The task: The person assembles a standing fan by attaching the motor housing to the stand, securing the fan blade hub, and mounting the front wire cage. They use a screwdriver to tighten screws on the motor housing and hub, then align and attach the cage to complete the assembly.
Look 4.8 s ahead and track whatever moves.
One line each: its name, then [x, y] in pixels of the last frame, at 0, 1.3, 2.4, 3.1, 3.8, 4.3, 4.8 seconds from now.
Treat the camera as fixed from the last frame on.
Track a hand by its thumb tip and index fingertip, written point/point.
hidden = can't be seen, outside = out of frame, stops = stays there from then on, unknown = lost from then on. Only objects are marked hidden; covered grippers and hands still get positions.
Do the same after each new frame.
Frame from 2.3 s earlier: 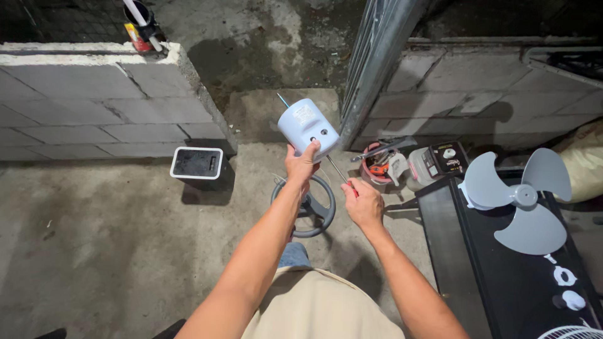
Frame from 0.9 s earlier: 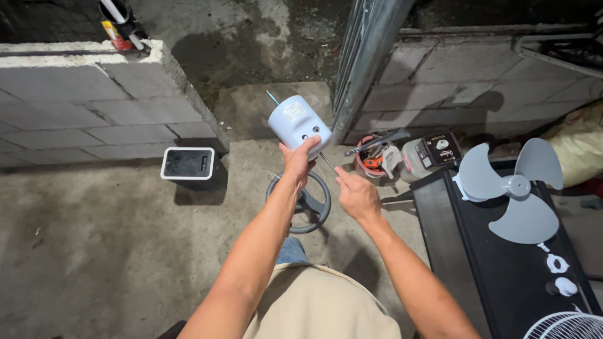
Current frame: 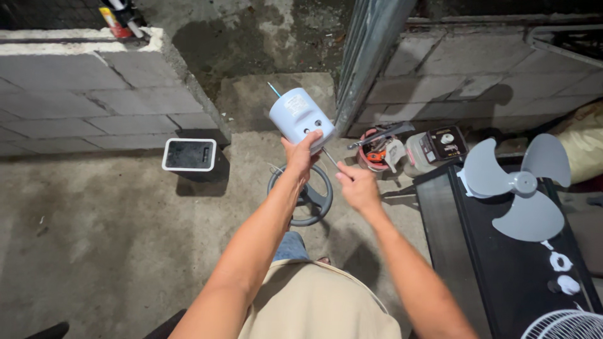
pale blue fan motor housing on stand: [301, 119] [292, 133] stops
red-handled screwdriver: [340, 169] [355, 182] [490, 276] [492, 271] [497, 270] [504, 253] [504, 253]
dark gray speed knob: [554, 286] [554, 286] [554, 286] [554, 286] [559, 279] [563, 274] [501, 225]
left hand: [319, 132]/[298, 130] [359, 170]/[357, 169] [534, 298]/[542, 294] [537, 281]/[544, 278] [558, 284]/[563, 267] [589, 272]/[579, 258] [515, 225]/[517, 233]
right hand: [337, 173]/[339, 162] [365, 191]/[365, 183] [538, 285]/[536, 290] [557, 285]/[560, 288] [575, 308]/[588, 303] [593, 281]/outside [534, 235]/[539, 226]

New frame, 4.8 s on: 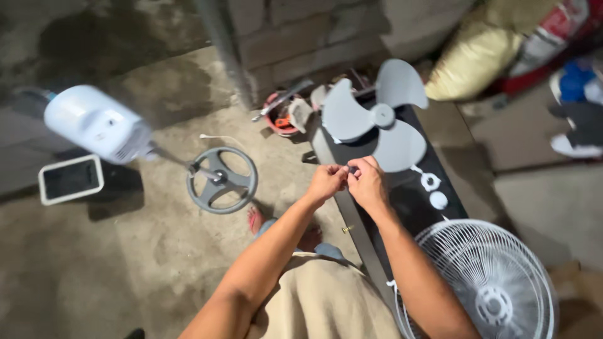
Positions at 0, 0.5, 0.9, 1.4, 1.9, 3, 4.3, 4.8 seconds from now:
pale blue fan motor housing on stand: [97, 123] [97, 123] [97, 123] [97, 123] [97, 123] [91, 121] stops
dark gray speed knob: [352, 169] [251, 158] [195, 148] [157, 127] [135, 112] [127, 113] [108, 118] [109, 121]
left hand: [346, 167]/[350, 175] [228, 159]/[234, 165] [153, 161]/[164, 155] [100, 144]/[110, 137] [47, 141]/[60, 144] [49, 134]/[54, 130] [36, 121]/[51, 121] [43, 124]/[63, 122]
right hand: [349, 173]/[351, 164] [225, 165]/[224, 156] [157, 156]/[156, 146] [119, 126]/[115, 120] [84, 113]/[81, 106] [63, 114]/[55, 103] [37, 115]/[26, 103] [41, 116]/[28, 108]

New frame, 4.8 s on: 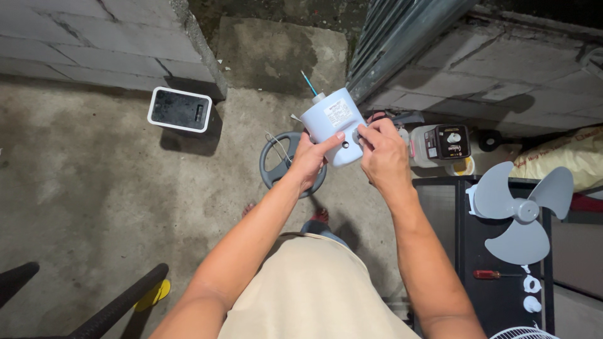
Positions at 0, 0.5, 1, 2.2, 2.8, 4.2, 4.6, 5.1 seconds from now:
pale blue fan motor housing on stand: [334, 124] [332, 125] [333, 124] [333, 122] [340, 122] [297, 128] stops
dark gray speed knob: [358, 136] [356, 136] [357, 135] [356, 135] [364, 135] [329, 146] stops
left hand: [341, 136]/[325, 124] [338, 137]/[330, 125] [338, 137]/[327, 127] [338, 137]/[331, 127] [346, 153]/[343, 145] [555, 323]/[539, 311] [570, 326]/[556, 319] [567, 314]/[562, 313]
right hand: [362, 138]/[359, 127] [358, 140]/[359, 127] [356, 139]/[362, 131] [355, 138]/[362, 132] [369, 147]/[382, 139] outside outside [581, 332]/[591, 330]

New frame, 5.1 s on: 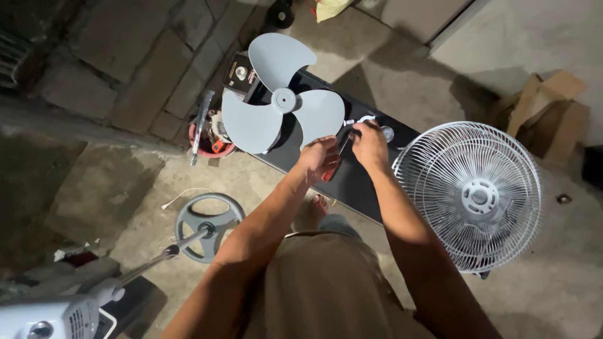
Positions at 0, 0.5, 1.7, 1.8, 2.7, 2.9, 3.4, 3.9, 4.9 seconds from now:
pale blue fan motor housing on stand: [47, 320] [47, 320] [47, 320] [47, 320] [47, 320] [47, 320] [15, 302] stops
small white oscillation knob: [349, 122] [346, 125] [246, 166] [226, 184] [51, 329] outside outside outside outside
left hand: [332, 139]/[335, 139] [336, 133]/[337, 134] [231, 177]/[237, 168] [207, 200]/[214, 188] outside outside outside outside outside
right hand: [353, 135]/[354, 125] [351, 120]/[348, 114] [235, 180]/[230, 174] [211, 203]/[206, 196] outside outside outside outside outside

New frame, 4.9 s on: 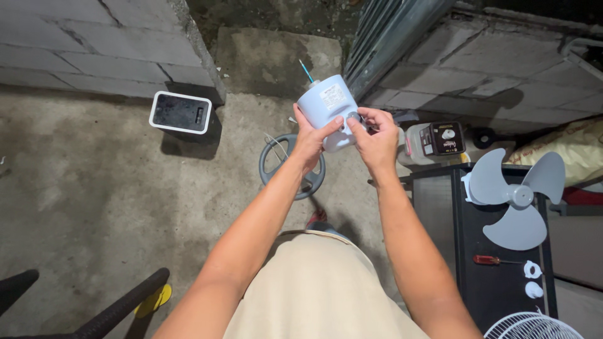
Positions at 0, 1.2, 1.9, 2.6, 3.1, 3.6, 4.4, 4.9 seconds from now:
pale blue fan motor housing on stand: [330, 111] [333, 108] [335, 112] [331, 111] [333, 111] [334, 112] [348, 115] [350, 111]
small white oscillation knob: [346, 129] [344, 127] [345, 132] [345, 127] [348, 129] [354, 134] [397, 123] [397, 123]
left hand: [339, 120]/[296, 103] [338, 116]/[311, 97] [333, 118]/[305, 102] [335, 121]/[314, 104] [336, 125]/[310, 102] [344, 128]/[302, 105] [311, 85]/[306, 78] [321, 81]/[331, 76]
right hand: [350, 122]/[359, 111] [351, 126]/[358, 108] [346, 136]/[358, 116] [342, 134]/[347, 124] [344, 139]/[350, 121] [348, 136]/[349, 128] [364, 135]/[391, 120] [365, 123]/[353, 120]

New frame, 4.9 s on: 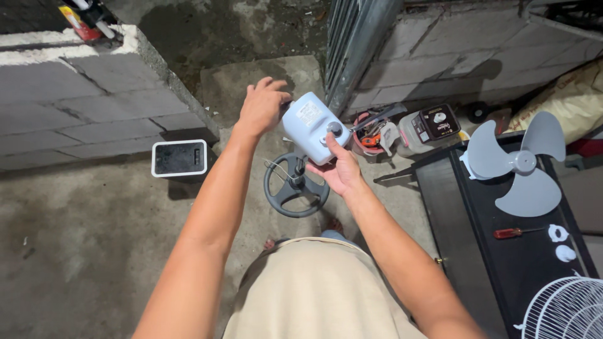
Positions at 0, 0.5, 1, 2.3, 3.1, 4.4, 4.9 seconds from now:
pale blue fan motor housing on stand: [316, 127] [325, 127] [320, 112] [357, 120] [368, 129] stops
round white slotted motor cover plate: [469, 166] [469, 166] [469, 166] [469, 166] [469, 166] [562, 192] [555, 210]
left hand: [283, 106]/[291, 99] [277, 121]/[282, 118] [299, 150]/[297, 155] [361, 176]/[364, 169] [484, 228]/[490, 227] [510, 210]/[495, 168] [487, 207]/[476, 200]
right hand: [332, 135]/[323, 134] [355, 118]/[334, 119] [356, 72]/[321, 83] [395, 137]/[380, 141] [498, 218]/[484, 215] [524, 211]/[537, 205] [523, 227]/[521, 220]

